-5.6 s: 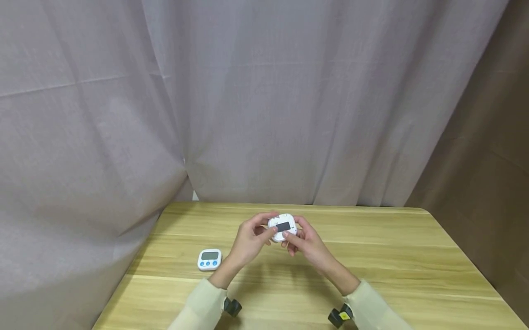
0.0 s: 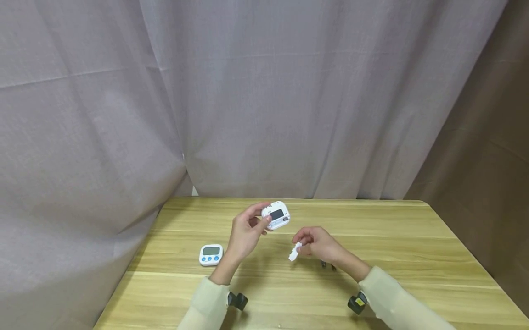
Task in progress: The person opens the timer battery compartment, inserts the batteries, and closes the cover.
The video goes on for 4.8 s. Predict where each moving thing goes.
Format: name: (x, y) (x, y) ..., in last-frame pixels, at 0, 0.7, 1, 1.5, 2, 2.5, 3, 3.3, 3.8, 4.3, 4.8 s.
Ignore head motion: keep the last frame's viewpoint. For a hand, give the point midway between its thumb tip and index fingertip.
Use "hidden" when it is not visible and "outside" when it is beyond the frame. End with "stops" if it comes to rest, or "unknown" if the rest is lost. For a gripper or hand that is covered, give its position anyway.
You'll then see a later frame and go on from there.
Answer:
white battery cover: (295, 252) (299, 262) stops
right hand: (303, 246) (304, 258) (304, 260) (304, 261) (304, 259) (306, 248) (318, 246) (322, 248) (325, 256) stops

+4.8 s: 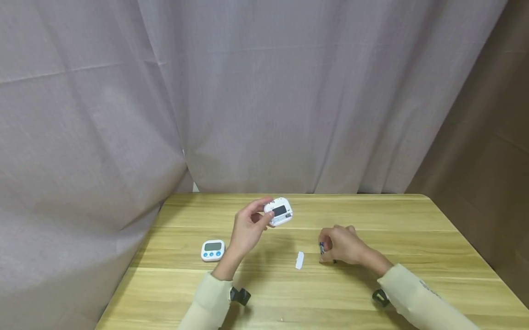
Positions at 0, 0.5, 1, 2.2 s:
dark AAA battery: (322, 249) (315, 237) (314, 231) (306, 224)
right hand: (328, 252) (323, 238) (320, 230) (317, 218)

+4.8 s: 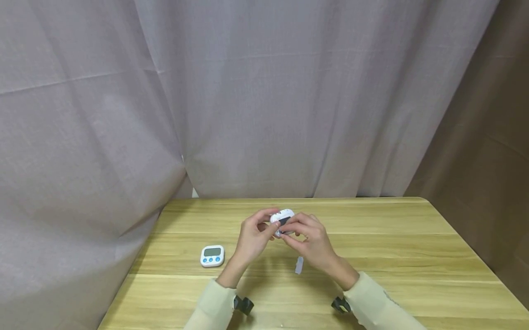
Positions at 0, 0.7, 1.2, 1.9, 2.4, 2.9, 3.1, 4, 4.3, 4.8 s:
right hand: (290, 233) (288, 233) (293, 221) (293, 221) (294, 222) (293, 220) stops

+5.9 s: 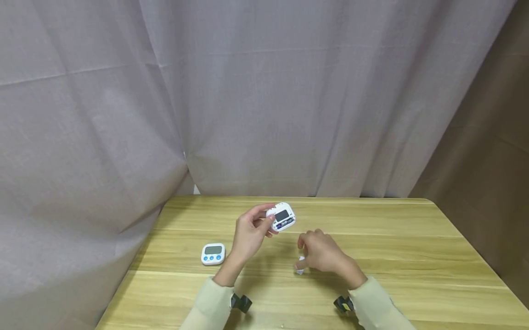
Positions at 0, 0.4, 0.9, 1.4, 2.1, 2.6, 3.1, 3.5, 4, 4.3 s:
white battery cover: (301, 265) (301, 264) (302, 264) (301, 263) (299, 262) (296, 251) (295, 242) (295, 236) (298, 229) (299, 226)
right hand: (306, 259) (309, 266) (310, 266) (309, 265) (304, 263) (303, 248) (303, 240) (302, 232) (305, 224) (308, 221)

